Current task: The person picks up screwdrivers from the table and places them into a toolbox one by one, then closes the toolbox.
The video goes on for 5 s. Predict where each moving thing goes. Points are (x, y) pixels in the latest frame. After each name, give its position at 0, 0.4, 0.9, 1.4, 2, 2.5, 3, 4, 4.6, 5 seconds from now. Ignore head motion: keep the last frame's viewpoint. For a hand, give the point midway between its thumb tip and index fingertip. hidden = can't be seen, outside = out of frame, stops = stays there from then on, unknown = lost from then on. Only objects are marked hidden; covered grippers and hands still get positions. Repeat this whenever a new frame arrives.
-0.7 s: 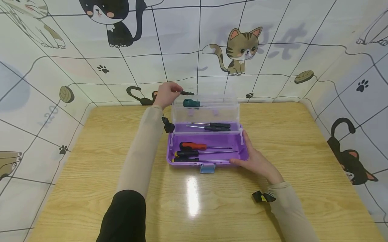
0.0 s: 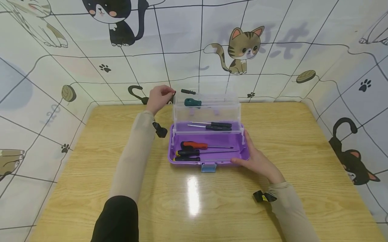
left hand: (175, 93) (172, 99) (171, 109) (169, 119) (170, 128) (174, 133) (176, 142) stops
right hand: (242, 145) (242, 145) (242, 145) (242, 145) (242, 145) (242, 144) (246, 137) (240, 98) (237, 98) (236, 98)

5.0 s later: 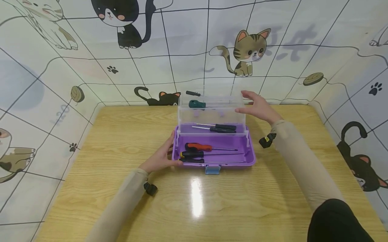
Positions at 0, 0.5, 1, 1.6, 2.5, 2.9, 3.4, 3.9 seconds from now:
left hand: (181, 146) (181, 146) (175, 126) (182, 121) (181, 119) (181, 136) (181, 147) (180, 148)

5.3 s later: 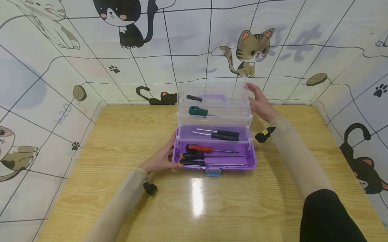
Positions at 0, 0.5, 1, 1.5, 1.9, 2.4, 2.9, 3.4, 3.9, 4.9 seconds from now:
left hand: (182, 147) (181, 148) (182, 147) (182, 148) (182, 148) (184, 149) (184, 148) (186, 146) (186, 139) (183, 136)
right hand: (248, 91) (250, 86) (254, 80) (254, 83) (257, 90) (258, 96) (261, 107) (261, 119) (254, 132) (253, 140)

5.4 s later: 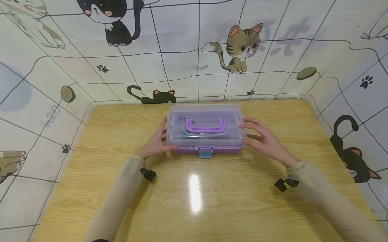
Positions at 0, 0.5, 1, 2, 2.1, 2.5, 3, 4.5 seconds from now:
left hand: (174, 130) (176, 128) (177, 129) (179, 125) stops
right hand: (245, 134) (244, 129) (242, 130) (241, 127) (241, 127) (240, 128) (242, 146) (214, 157)

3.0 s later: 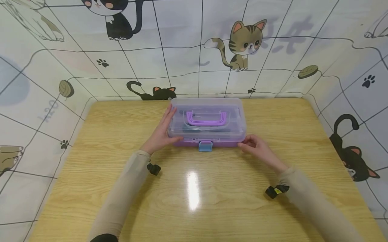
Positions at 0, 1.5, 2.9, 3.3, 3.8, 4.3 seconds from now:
right hand: (243, 144) (215, 155) (213, 145) (212, 140) stops

